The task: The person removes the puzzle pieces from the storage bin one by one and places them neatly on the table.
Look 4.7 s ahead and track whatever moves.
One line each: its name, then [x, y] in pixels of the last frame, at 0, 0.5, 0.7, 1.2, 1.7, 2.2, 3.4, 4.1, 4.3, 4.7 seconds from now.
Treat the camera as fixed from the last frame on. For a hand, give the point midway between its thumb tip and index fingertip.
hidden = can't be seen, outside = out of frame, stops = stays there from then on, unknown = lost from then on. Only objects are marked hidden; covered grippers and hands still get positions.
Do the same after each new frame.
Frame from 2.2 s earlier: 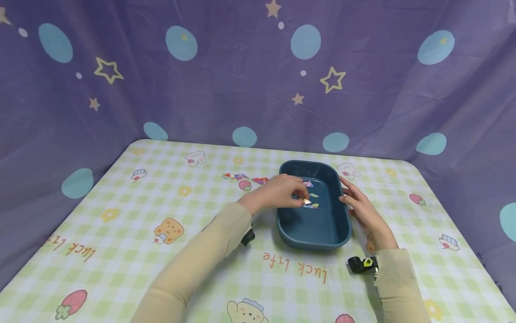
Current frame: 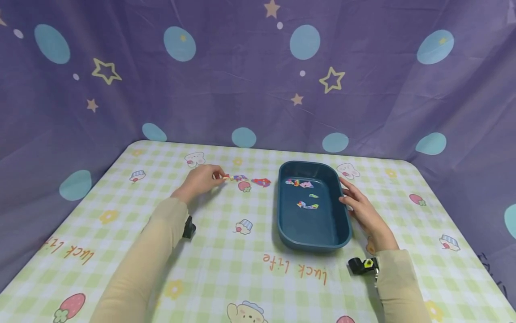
small orange and white puzzle piece: [227, 178] [218, 176] stops
left hand: [218, 179] [211, 177] [210, 177] [210, 176] [210, 173] [233, 173] [294, 191] [308, 204] [308, 205] [309, 211]

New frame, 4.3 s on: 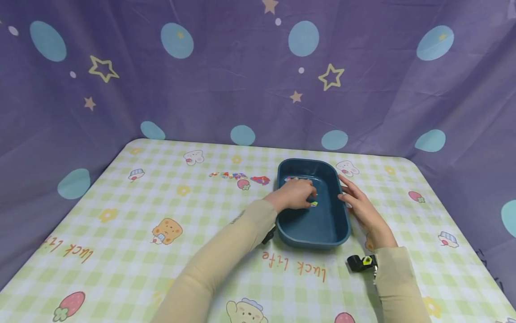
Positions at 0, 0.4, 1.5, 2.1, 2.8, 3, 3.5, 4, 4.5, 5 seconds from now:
green and blue puzzle piece: [314, 204] [314, 205] [317, 206] [309, 192] [282, 179] [272, 176] [245, 172] [219, 169] [208, 174] [206, 174]
left hand: [307, 203] [308, 209] [309, 207] [300, 192] [274, 180] [264, 177] [238, 172] [212, 170] [201, 173] [197, 175]

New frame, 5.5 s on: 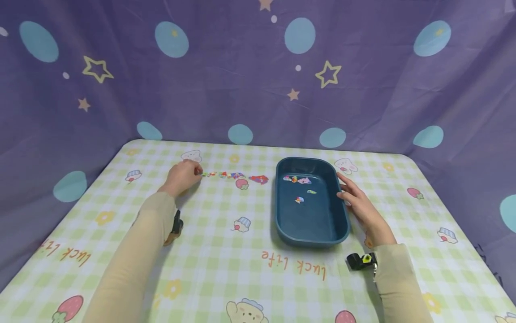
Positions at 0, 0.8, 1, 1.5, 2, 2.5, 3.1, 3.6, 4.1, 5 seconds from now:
small blue, white and red puzzle piece: [299, 199] [299, 199] [299, 199] [299, 199] [299, 199] [299, 199] [300, 202] [302, 199] [305, 191] [275, 175]
left hand: [195, 174] [227, 170] [238, 170] [263, 174] [290, 187] [297, 198] [293, 204] [296, 201] [299, 193] [270, 175]

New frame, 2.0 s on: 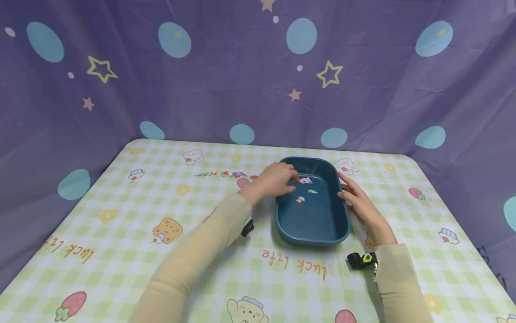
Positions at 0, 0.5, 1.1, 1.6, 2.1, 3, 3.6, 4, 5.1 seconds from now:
small blue, white and red puzzle piece: [300, 198] [300, 198] [301, 201] [303, 199] [306, 191] [276, 174] [264, 184] [263, 187] [261, 189]
left hand: [291, 186] [298, 197] [294, 203] [297, 200] [300, 192] [272, 175] [260, 183] [258, 188] [276, 169]

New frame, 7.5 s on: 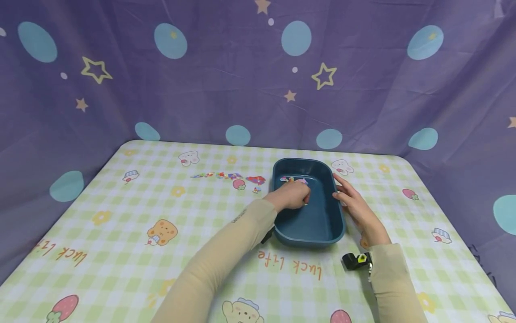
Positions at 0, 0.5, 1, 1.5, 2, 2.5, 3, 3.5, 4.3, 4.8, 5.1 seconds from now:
tiny light green puzzle piece: [306, 203] [307, 201] [305, 191] [289, 182] [274, 174] [255, 178] [248, 186] [246, 189] hidden hidden hidden
left hand: [297, 203] [301, 200] [299, 191] [287, 182] [272, 175] [251, 178] [243, 186] [242, 188] [258, 175] [279, 172] [288, 178]

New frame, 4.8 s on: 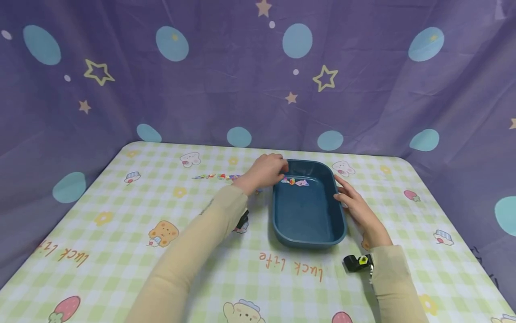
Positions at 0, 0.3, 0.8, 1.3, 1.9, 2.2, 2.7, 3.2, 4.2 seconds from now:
pink and purple puzzle piece: [302, 183] [302, 183] [302, 183] [302, 183] [305, 185] [306, 185] [302, 193] [304, 191] [287, 177]
left hand: [280, 174] [289, 179] [296, 186] [297, 189] [295, 191] [295, 192] [294, 195] [295, 192] [281, 177]

